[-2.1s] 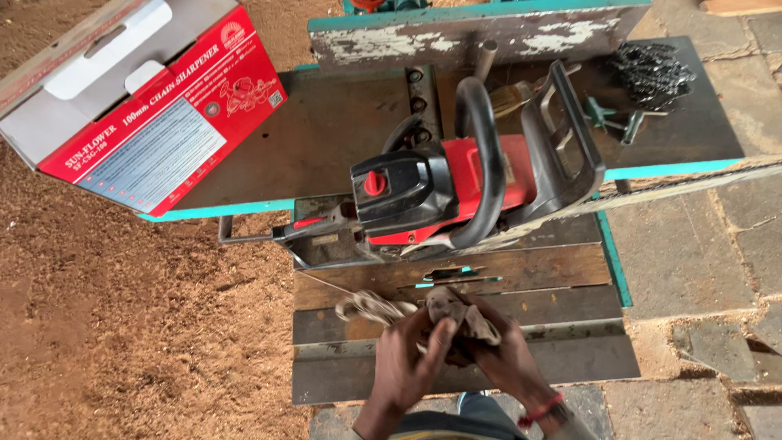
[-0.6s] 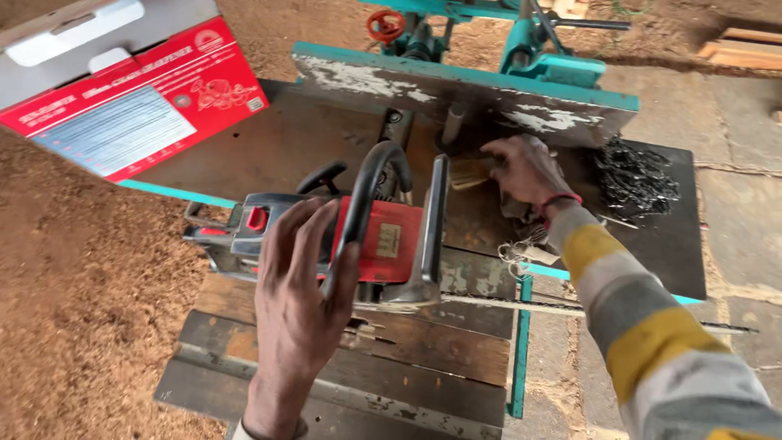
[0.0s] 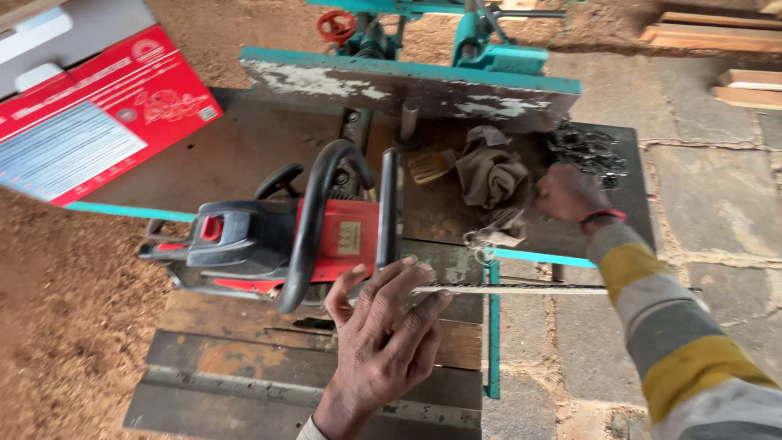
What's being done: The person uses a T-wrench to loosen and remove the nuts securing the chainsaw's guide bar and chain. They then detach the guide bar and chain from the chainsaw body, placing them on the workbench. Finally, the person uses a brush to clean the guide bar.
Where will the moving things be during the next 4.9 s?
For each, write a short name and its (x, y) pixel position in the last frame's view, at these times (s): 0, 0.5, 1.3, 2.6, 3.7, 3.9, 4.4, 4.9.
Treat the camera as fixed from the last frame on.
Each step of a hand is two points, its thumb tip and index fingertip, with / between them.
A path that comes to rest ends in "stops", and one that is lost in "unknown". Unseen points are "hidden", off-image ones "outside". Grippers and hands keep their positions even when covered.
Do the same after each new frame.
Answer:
metal T-wrench: (564, 189) (553, 183) (400, 342) (409, 308) (418, 303) (421, 302) (425, 303) (418, 304)
left hand: (428, 312)/(445, 294) (396, 347)/(402, 340) (374, 342)/(368, 355) (381, 310)/(387, 308) (376, 293)/(390, 302) (380, 291)/(406, 298) (392, 296)/(406, 297) (388, 296)/(404, 296)
right hand: (542, 202)/(546, 196) (571, 162)/(559, 167) (427, 338)/(423, 334) (443, 307)/(440, 301) (577, 276)/(498, 275) (552, 273)/(480, 266) (581, 279)/(506, 246) (555, 286)/(487, 258)

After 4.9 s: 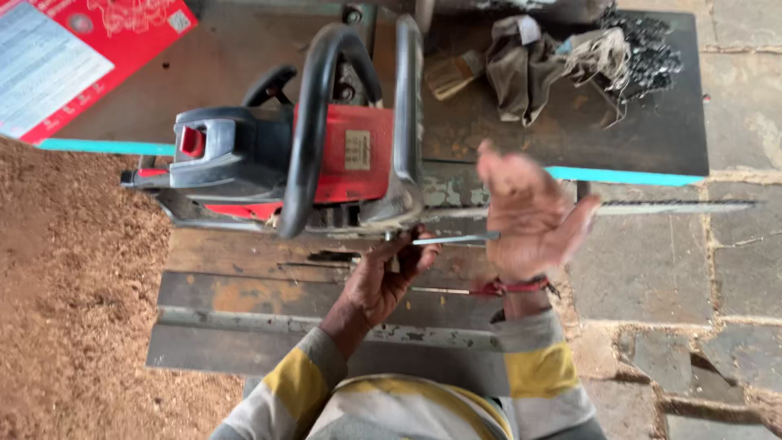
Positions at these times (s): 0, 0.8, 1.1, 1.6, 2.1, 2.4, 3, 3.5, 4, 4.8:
metal T-wrench: (440, 240) (435, 244) (410, 242) (364, 221) (330, 200) (360, 214) (354, 210) hidden hidden (305, 253)
red and black chainsaw: (305, 159) (305, 159) (305, 159) (296, 153) (288, 158) (280, 168) (284, 162) (285, 167) (294, 159) (268, 177)
left hand: (404, 233)/(422, 232) (399, 235)/(422, 234) (385, 281)/(372, 271) (319, 172)/(326, 137) (314, 219)/(294, 189) (299, 229)/(289, 202) (276, 244)/(288, 179) (290, 242)/(314, 194) (291, 247)/(316, 189) (301, 197)/(285, 181)
right hand: (606, 211)/(522, 182) (562, 232)/(535, 216) (519, 214)/(497, 228) (390, 219)/(439, 198) (350, 172)/(408, 173) (357, 184)/(418, 197) (436, 233)/(442, 197) (515, 226)/(508, 221) (436, 211)/(448, 214) (296, 267)/(303, 253)

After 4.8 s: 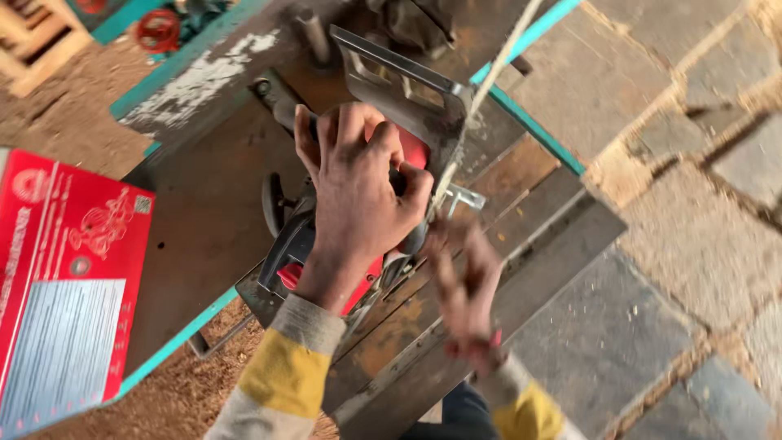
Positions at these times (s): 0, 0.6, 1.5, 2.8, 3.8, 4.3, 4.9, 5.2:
metal T-wrench: (457, 199) (447, 222) (516, 173) (497, 161) hidden hidden hidden (469, 174)
red and black chainsaw: (364, 196) (362, 194) (397, 165) (397, 165) (380, 144) (329, 161) (369, 158) (394, 166)
left hand: (415, 167)/(396, 164) (416, 168)/(395, 176) (498, 209)/(503, 218) (482, 186)/(486, 191) (435, 148)/(426, 119) (420, 153)/(405, 133) (424, 118)/(416, 110) (445, 132)/(426, 94)
right hand: (430, 258)/(426, 241) (475, 219)/(455, 192) (512, 200)/(492, 205) (499, 152)/(513, 159) (530, 153)/(525, 148) (515, 155)/(506, 159) (456, 218)/(448, 194) (463, 213)/(451, 191)

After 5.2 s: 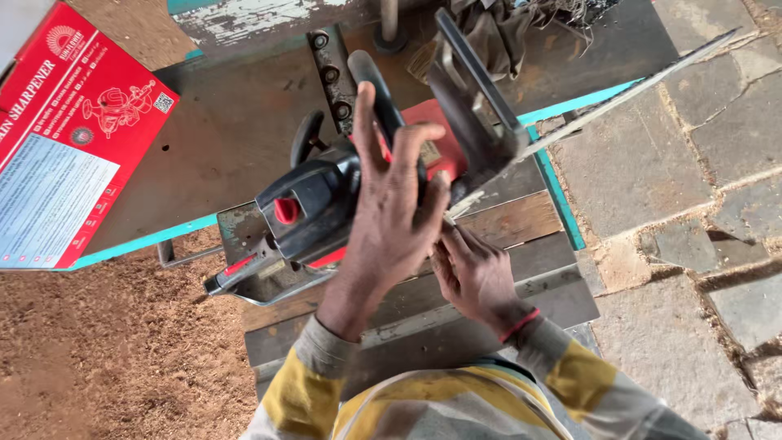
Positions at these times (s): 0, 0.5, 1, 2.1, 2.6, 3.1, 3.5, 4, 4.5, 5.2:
metal T-wrench: (447, 224) (447, 246) (444, 249) (476, 230) (402, 262) (446, 259) (492, 217) (489, 212) (489, 207) (439, 259)
left hand: (443, 172)/(438, 129) (430, 253)/(393, 236) (411, 275)/(397, 262) (394, 264)/(404, 266) (394, 279)/(400, 278) (427, 281)/(416, 249) (417, 271)/(422, 251) (397, 261)/(415, 265) (395, 258)/(408, 260) (395, 285)/(394, 274)
right hand: (433, 249)/(432, 223) (433, 317)/(403, 307) (469, 268)/(471, 261) (460, 245)/(445, 245) (441, 257)/(430, 241) (455, 253)/(456, 238) (473, 225)/(447, 239) (479, 210)/(456, 232) (469, 214)/(464, 230) (467, 251)/(452, 242)

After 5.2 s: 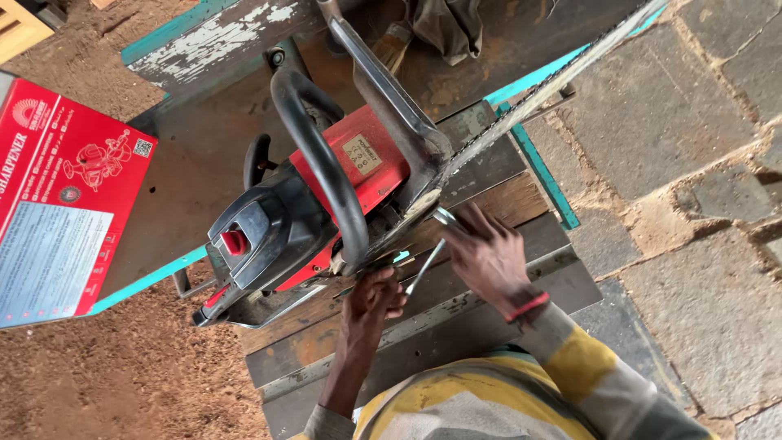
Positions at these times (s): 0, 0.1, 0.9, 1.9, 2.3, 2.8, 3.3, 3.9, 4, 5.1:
metal T-wrench: (434, 252) (441, 263) (461, 290) stops
left hand: (392, 284)/(394, 272) (391, 282)/(395, 274) (360, 260)/(371, 254) (366, 254)/(373, 250) (366, 253)/(377, 249) (367, 250)/(378, 242) (363, 252)/(376, 253) (365, 252)/(376, 246) (364, 253)/(375, 249) (432, 266)/(427, 251)
right hand: (461, 238)/(443, 232) (471, 250)/(457, 238) (438, 213)/(437, 206) (430, 212)/(432, 206) (433, 209)/(434, 205) (429, 211)/(438, 205) (436, 210)/(440, 201) (435, 211)/(440, 205) (429, 215)/(433, 208) (436, 218)/(448, 206)

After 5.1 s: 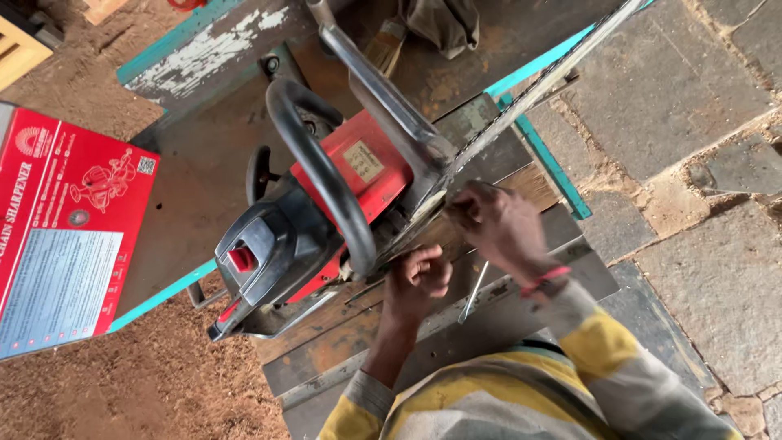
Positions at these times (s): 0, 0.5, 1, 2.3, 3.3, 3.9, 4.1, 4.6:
metal T-wrench: (478, 284) (505, 261) (510, 262) (501, 255) (477, 271) (485, 267) (488, 258) (481, 244)
left hand: (450, 265)/(444, 250) (484, 284)/(475, 277) (462, 244)/(464, 238) (455, 214)/(459, 206) (441, 229)/(448, 224) (455, 226)/(458, 215) (459, 224)/(460, 211) (460, 217)/(466, 217)
right hand: (451, 216)/(463, 202) (513, 267)/(519, 245) (546, 288)/(533, 270) (533, 293)/(523, 271) (488, 305)/(487, 278) (501, 304)/(504, 272) (509, 304)/(516, 271) (514, 300)/(519, 269)

